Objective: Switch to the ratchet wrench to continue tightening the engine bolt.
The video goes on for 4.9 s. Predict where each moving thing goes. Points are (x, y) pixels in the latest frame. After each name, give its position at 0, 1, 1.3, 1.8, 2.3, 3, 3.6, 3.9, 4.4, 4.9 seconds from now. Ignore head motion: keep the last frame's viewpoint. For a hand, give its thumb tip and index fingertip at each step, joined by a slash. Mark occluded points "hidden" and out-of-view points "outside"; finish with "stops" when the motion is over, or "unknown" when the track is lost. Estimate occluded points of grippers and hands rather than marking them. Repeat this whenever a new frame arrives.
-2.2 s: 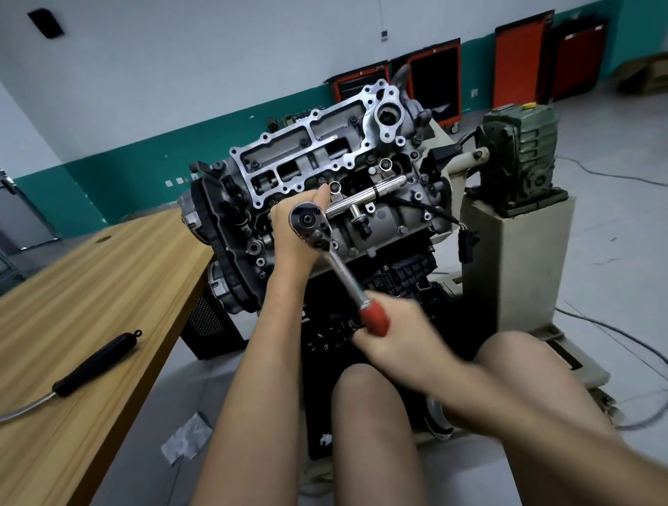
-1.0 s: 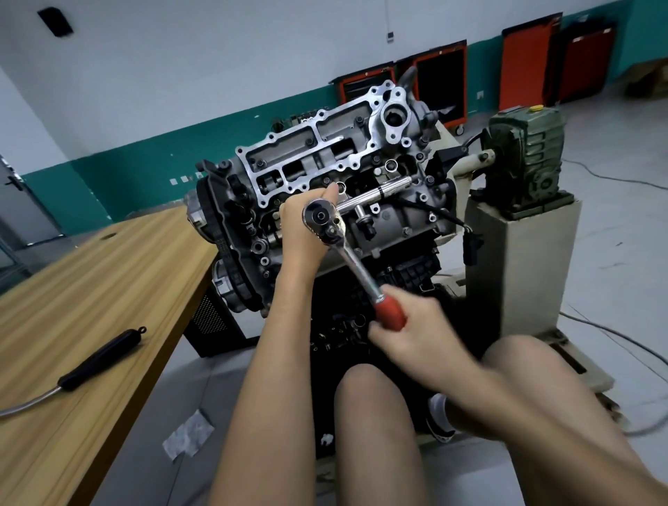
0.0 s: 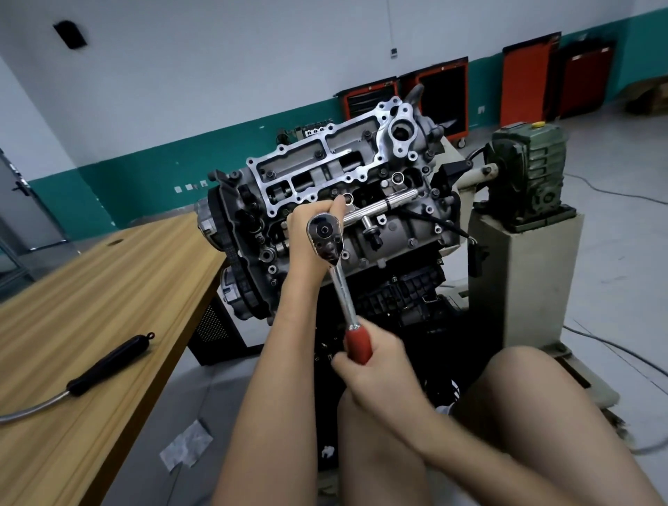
red-handled ratchet wrench: (344, 296) (398, 250) (384, 267) (400, 240) (348, 290) (346, 292) (389, 265) (361, 284) (382, 278) (406, 223)
left hand: (345, 196)/(325, 235) (354, 199)/(336, 231) (346, 199)/(331, 229) (349, 207)/(337, 232) (343, 205)/(327, 231) (344, 205)/(329, 228) (348, 208)/(331, 231) (343, 208)/(328, 234) (349, 212)/(335, 228) (342, 215)/(330, 230)
right hand: (346, 356)/(364, 357) (433, 274)/(441, 272) (404, 314)/(419, 311) (436, 262)/(444, 259) (344, 355)/(362, 355) (336, 356)/(348, 357) (402, 309)/(415, 309) (371, 340)/(386, 340) (381, 328)/(396, 329) (443, 238)/(451, 237)

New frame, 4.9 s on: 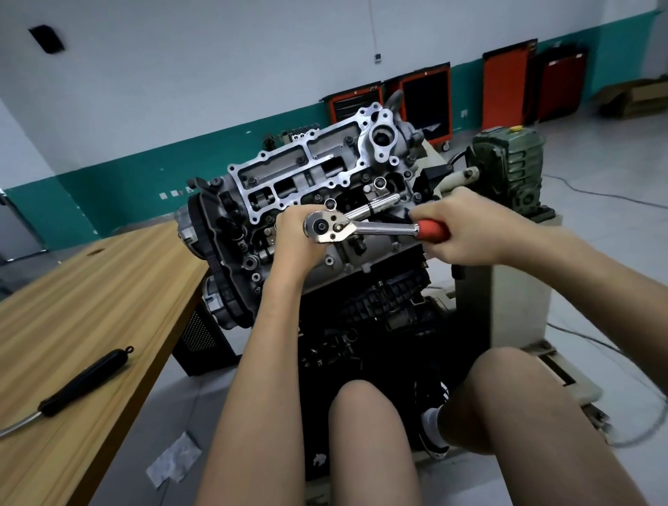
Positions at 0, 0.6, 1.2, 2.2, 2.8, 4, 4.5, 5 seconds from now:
red-handled ratchet wrench: (387, 228) (370, 267) (330, 298) (377, 255) (334, 292) (372, 257) (449, 216) (474, 237)
left hand: (324, 221)/(312, 237) (329, 215)/(311, 235) (329, 210)/(312, 234) (326, 215)/(313, 232) (327, 214)/(307, 232) (334, 195)/(339, 217) (391, 142)/(401, 154) (399, 184)/(409, 187)
right hand: (424, 243)/(431, 242) (396, 307)/(406, 306) (318, 362)/(329, 364) (409, 290)/(412, 290) (329, 361)/(346, 360) (376, 307)/(411, 313) (448, 277)/(488, 291) (466, 290)/(508, 304)

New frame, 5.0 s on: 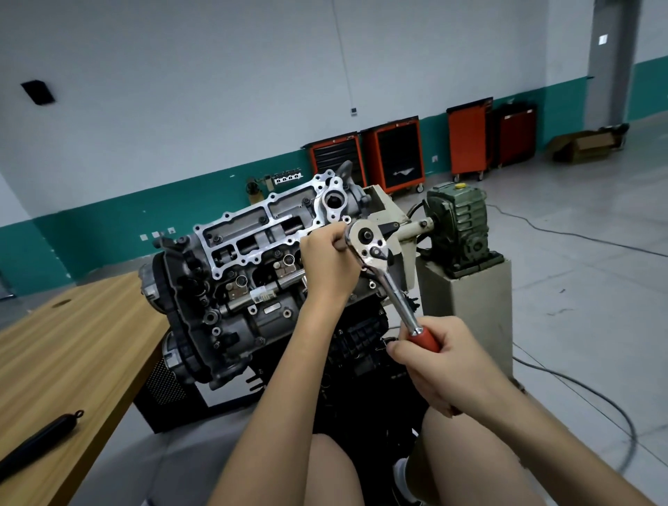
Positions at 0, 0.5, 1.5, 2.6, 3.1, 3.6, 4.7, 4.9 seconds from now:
red-handled ratchet wrench: (398, 298) (364, 295) (374, 267) (331, 320) (376, 291) (377, 281) (353, 312) (324, 320)
left hand: (340, 249)/(342, 255) (343, 242)/(326, 278) (343, 242)/(321, 274) (343, 245)/(324, 276) (343, 247)/(341, 275) (343, 245)/(337, 277) stops
right hand: (391, 347)/(422, 361) (379, 321)/(400, 326) (400, 292)/(410, 296) (308, 369)/(322, 377) (380, 328)/(394, 332) (398, 308)/(409, 308) (340, 357)/(357, 362) (307, 371)/(322, 377)

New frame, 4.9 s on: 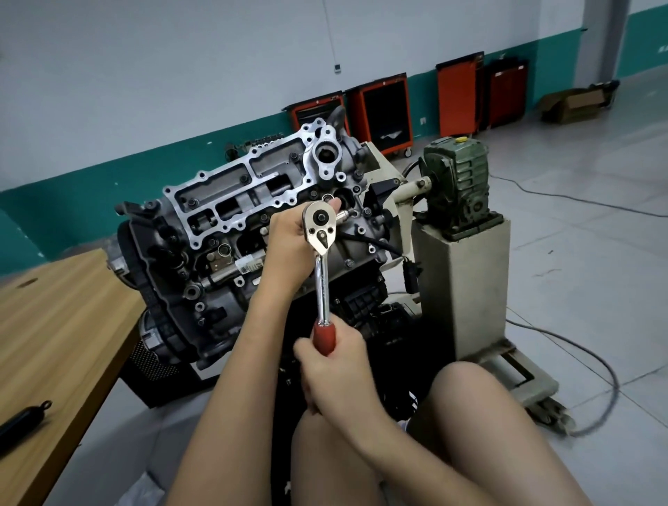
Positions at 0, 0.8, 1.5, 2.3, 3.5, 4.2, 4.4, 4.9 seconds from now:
red-handled ratchet wrench: (323, 289) (339, 287) (328, 292) (343, 285) (367, 274) (381, 250) (331, 292) (385, 248)
left hand: (338, 202)/(334, 236) (342, 203)/(329, 240) (343, 209)/(343, 222) (341, 207)/(340, 231) (339, 201)/(344, 235) (335, 204)/(341, 232) (338, 202)/(332, 235) (336, 210)/(338, 223)
right hand: (306, 347)/(324, 352) (336, 344)/(352, 341) (301, 352)/(321, 357) (334, 343)/(349, 342) (370, 326)/(390, 324) (396, 297)/(409, 293) (309, 355)/(328, 357) (412, 282)/(423, 279)

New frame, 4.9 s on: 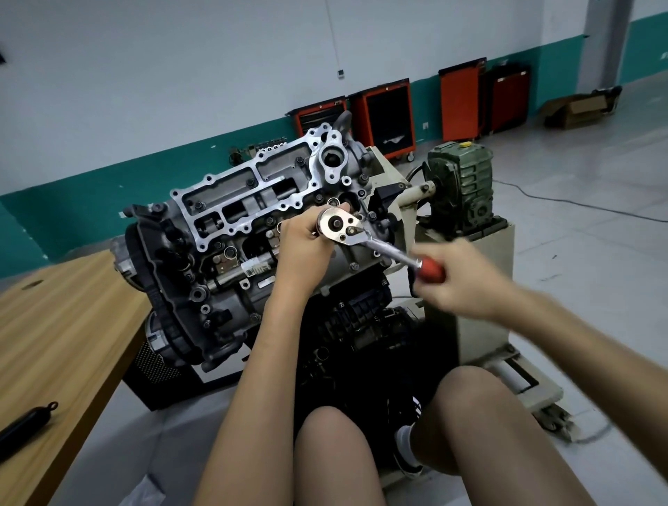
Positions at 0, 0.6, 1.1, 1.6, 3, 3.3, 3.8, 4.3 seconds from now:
red-handled ratchet wrench: (391, 251) (394, 235) (334, 294) (372, 282) (391, 249) (338, 295) (370, 277) (395, 231)
left hand: (343, 213)/(344, 226) (339, 211)/(338, 242) (344, 208)/(332, 242) (346, 211)/(347, 225) (344, 210)/(352, 234) (344, 207)/(337, 242) (342, 206)/(333, 244) (336, 209)/(332, 241)
right hand: (418, 286)/(429, 283) (427, 256)/(436, 254) (328, 355)/(348, 357) (370, 337)/(389, 336) (420, 280)/(429, 278) (333, 353)/(353, 356) (378, 328)/(396, 326) (429, 254)/(438, 252)

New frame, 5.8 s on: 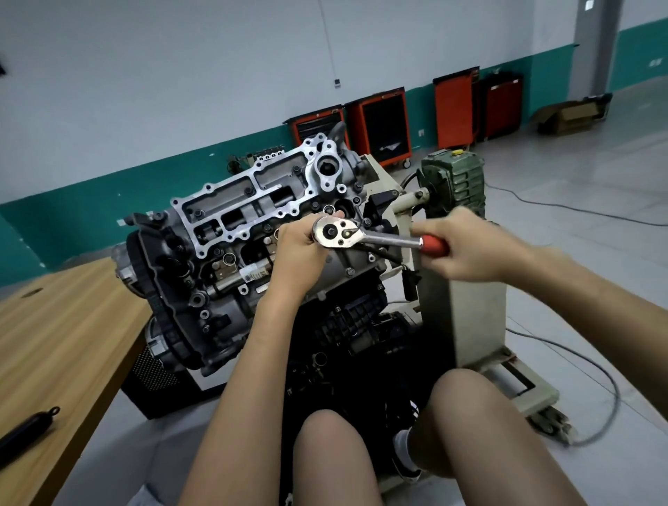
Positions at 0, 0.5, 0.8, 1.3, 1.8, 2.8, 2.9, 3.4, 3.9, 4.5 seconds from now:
red-handled ratchet wrench: (391, 240) (330, 302) (385, 235) (343, 299) (358, 292) (330, 301) (348, 297) (352, 296) (388, 239) (357, 290)
left hand: (330, 227)/(339, 232) (334, 213)/(315, 247) (334, 218)/(336, 247) (336, 218)/(342, 243) (335, 217)/(330, 228) (338, 223)/(322, 225) (333, 223)/(328, 227) (333, 218)/(328, 233) (328, 222)/(332, 237) (332, 215)/(336, 246)
right hand: (423, 258)/(426, 258) (326, 358)/(342, 362) (418, 248)/(424, 247) (346, 350)/(363, 351) (355, 350)/(373, 347) (308, 366)/(325, 369) (355, 347)/(372, 346) (347, 355)/(366, 356) (417, 259)/(422, 256) (375, 340)/(387, 335)

